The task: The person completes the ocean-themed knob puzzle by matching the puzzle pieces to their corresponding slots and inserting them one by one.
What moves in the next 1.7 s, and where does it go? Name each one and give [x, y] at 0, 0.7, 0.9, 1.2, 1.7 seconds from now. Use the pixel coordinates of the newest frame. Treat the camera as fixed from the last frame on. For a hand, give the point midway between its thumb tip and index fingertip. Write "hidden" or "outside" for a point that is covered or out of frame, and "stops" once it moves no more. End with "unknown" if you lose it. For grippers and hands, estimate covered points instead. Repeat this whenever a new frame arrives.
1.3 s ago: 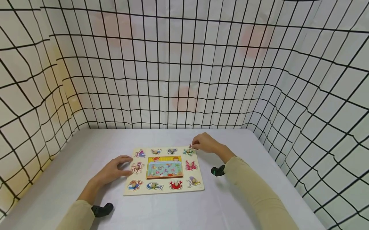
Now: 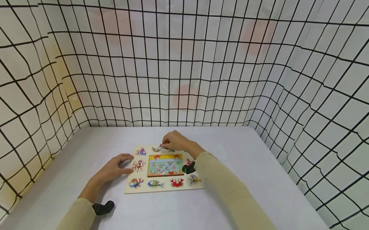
small purple sea-creature knob puzzle piece: [161, 146] [143, 151] [139, 152] stops
right hand: [165, 147] [149, 151] [144, 152] [143, 153] [141, 153]

